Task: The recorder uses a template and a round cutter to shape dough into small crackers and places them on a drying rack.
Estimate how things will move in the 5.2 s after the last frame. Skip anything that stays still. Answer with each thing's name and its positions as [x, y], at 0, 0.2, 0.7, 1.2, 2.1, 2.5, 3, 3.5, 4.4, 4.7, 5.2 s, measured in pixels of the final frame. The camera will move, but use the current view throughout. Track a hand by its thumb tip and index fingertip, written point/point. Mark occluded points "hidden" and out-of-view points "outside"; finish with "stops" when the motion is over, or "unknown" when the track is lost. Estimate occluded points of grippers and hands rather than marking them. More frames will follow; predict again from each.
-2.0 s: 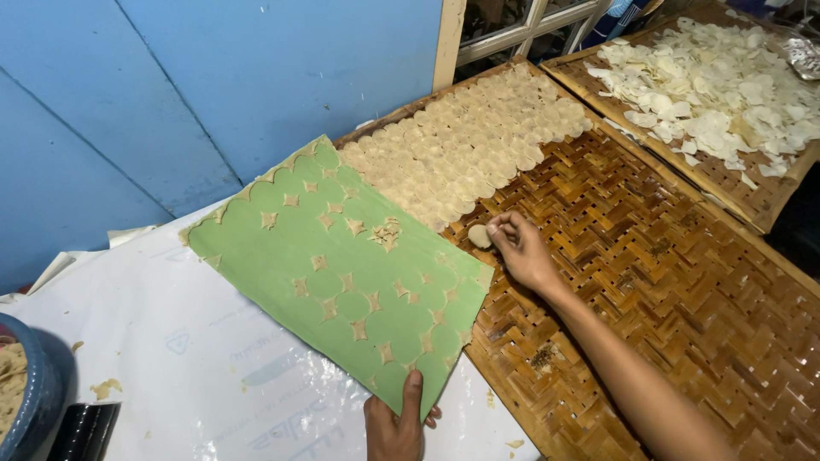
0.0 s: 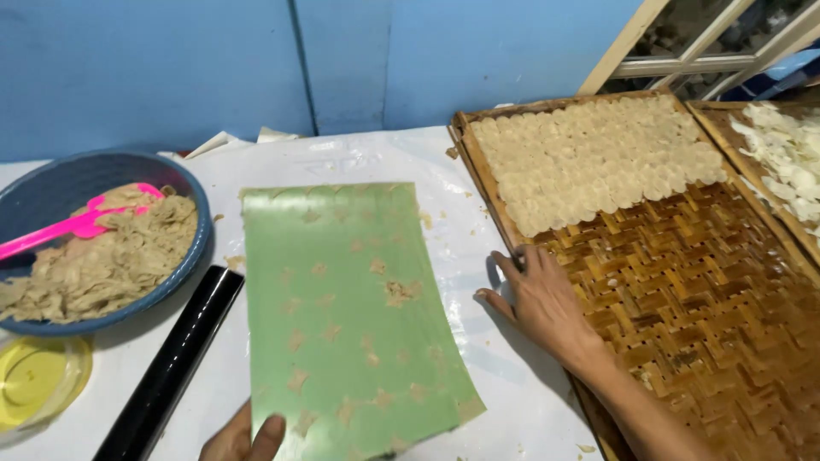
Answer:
green plastic sheet: [348, 320] [346, 286] [363, 283] stops
small translucent round cutter: [519, 262] [510, 298] [459, 369] [485, 337] [490, 338] [470, 298] [451, 327] [399, 316] [365, 360] [406, 323] [350, 355]
left hand: [276, 414]/[276, 382] [259, 377]/[235, 353] [298, 389]/[261, 361] [312, 389]/[278, 360] [324, 397]/[300, 359] [334, 399]/[304, 361] [332, 409]/[307, 372] [339, 403]/[313, 369] [357, 416]/[323, 361] [354, 410]/[317, 357] [350, 410]/[340, 366]
right hand: [482, 285]/[495, 256] [501, 306]/[508, 280] [447, 383]/[455, 341] [476, 354]/[482, 314] [477, 350]/[496, 311] [465, 313]/[469, 276] [446, 348]/[450, 305] [400, 335]/[406, 293] [356, 380]/[368, 336] [403, 346]/[405, 306] [344, 370]/[353, 327]

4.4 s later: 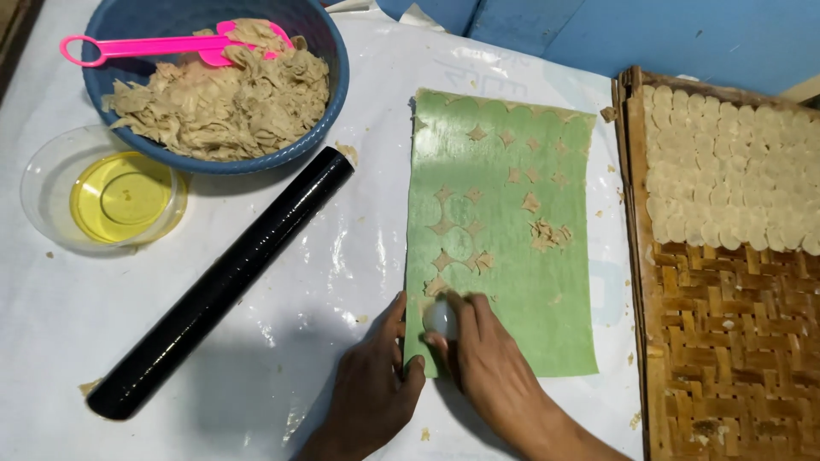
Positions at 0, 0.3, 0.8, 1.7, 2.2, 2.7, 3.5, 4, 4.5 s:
green plastic sheet: [501, 233] [501, 233] [501, 233] [505, 243] [504, 241] [490, 239] [493, 256] stops
small translucent round cutter: [442, 318] [499, 301] [433, 308] [488, 298] [446, 291] [493, 290] [542, 331] [567, 282] [572, 222]
left hand: [416, 368]/[398, 300] [416, 361]/[396, 294] [413, 359]/[415, 313] [411, 340]/[415, 321] [404, 353]/[392, 324] [410, 359]/[397, 331] [406, 359]/[390, 322] stops
right hand: [429, 334]/[451, 295] [490, 324]/[504, 283] [423, 320]/[444, 281] [480, 321]/[493, 283] [432, 304]/[452, 280] [481, 302]/[503, 270] [533, 337]/[558, 322] [555, 272]/[583, 280] [554, 221]/[569, 224]

